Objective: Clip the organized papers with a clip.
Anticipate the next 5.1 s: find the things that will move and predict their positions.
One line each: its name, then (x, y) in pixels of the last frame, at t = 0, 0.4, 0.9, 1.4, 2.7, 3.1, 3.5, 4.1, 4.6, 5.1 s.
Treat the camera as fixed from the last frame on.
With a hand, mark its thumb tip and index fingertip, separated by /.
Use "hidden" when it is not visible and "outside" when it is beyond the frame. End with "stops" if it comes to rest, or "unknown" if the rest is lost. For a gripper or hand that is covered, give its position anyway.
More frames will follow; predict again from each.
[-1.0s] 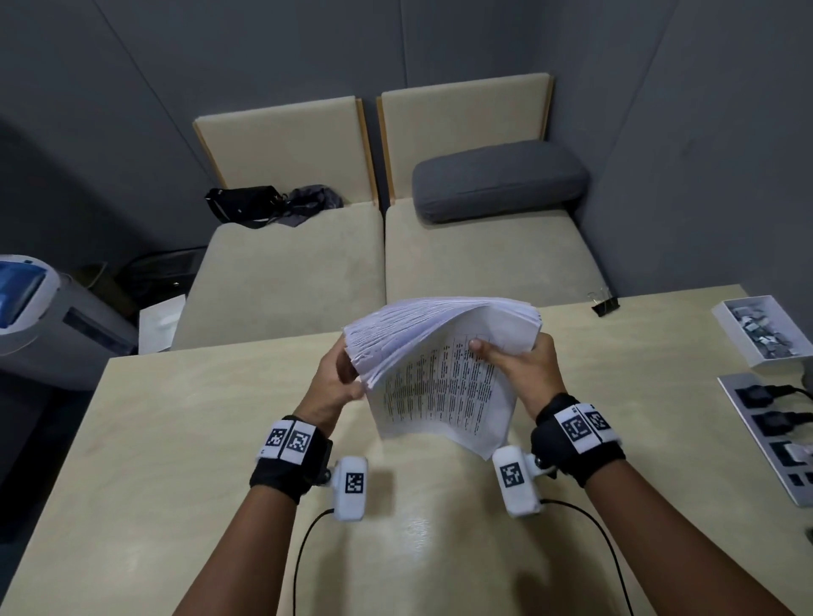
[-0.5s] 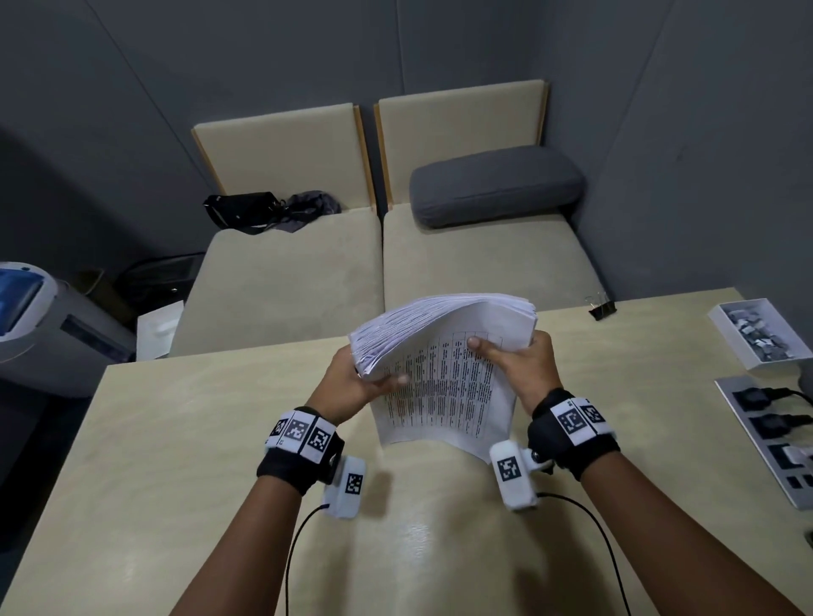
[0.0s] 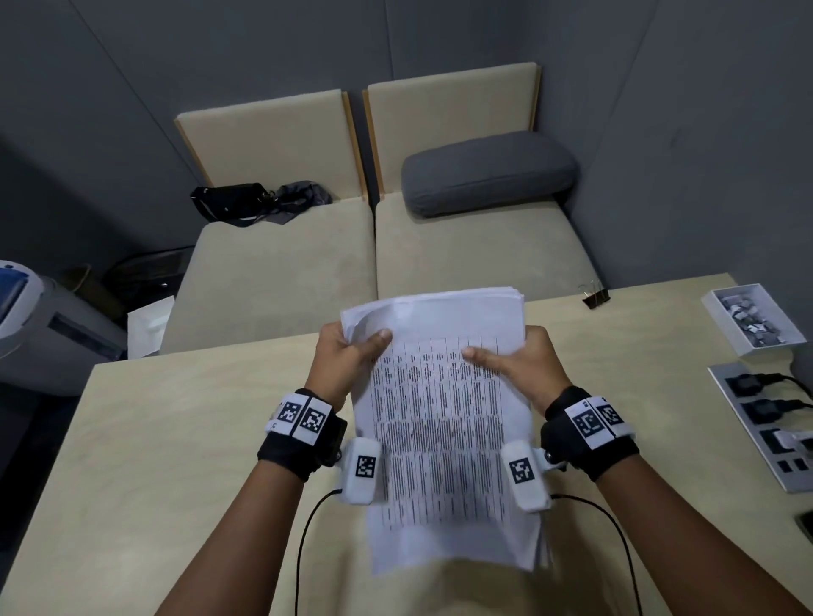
stack of printed papers: (445, 429) (448, 487) (436, 485) stops
black binder clip: (596, 298) (596, 298) (585, 286) hidden (404, 356) (402, 364) (412, 379) (413, 354) (415, 352) (406, 356)
left hand: (387, 335)/(387, 328) (408, 396)/(382, 401) (400, 402)/(375, 414) (399, 404)/(376, 415) (397, 405)/(396, 406) (395, 406)/(389, 409) (400, 405)/(391, 413) (393, 380)/(393, 405) (383, 380)/(385, 408) (384, 384)/(382, 401)
right hand: (465, 353)/(477, 338) (510, 416)/(511, 400) (600, 319)/(594, 295) (559, 333)/(564, 318) (418, 362)/(421, 363) (413, 371)/(414, 371) (413, 392)/(411, 386) (410, 355)/(413, 350) (421, 344)/(425, 357) (407, 352)/(413, 342)

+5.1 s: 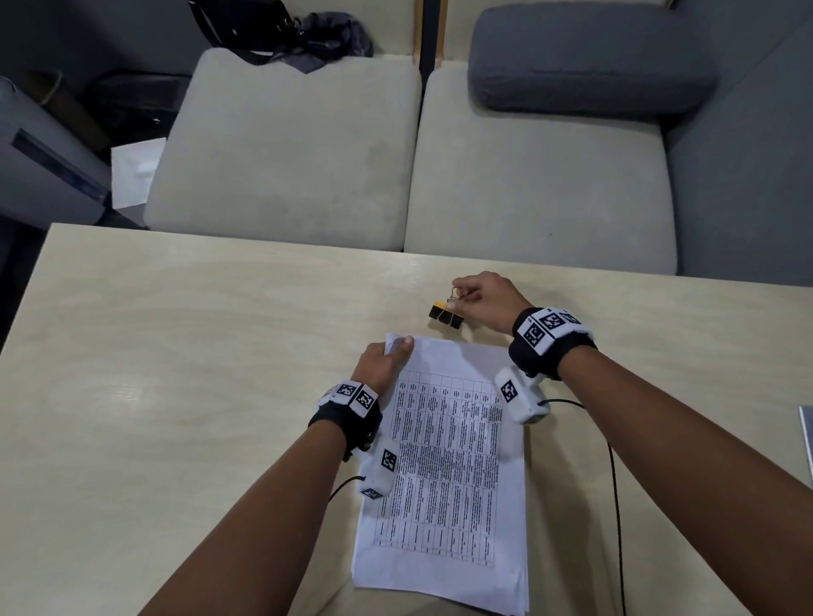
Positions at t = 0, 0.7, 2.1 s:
stack of printed papers: (446, 462) (445, 462) (442, 501)
black binder clip: (446, 315) (451, 305) (467, 387)
left hand: (408, 336)/(400, 352) (410, 333)/(396, 360) (390, 454)/(386, 443)
right hand: (446, 306)/(454, 292) (459, 297)/(461, 280) (490, 425)/(495, 395)

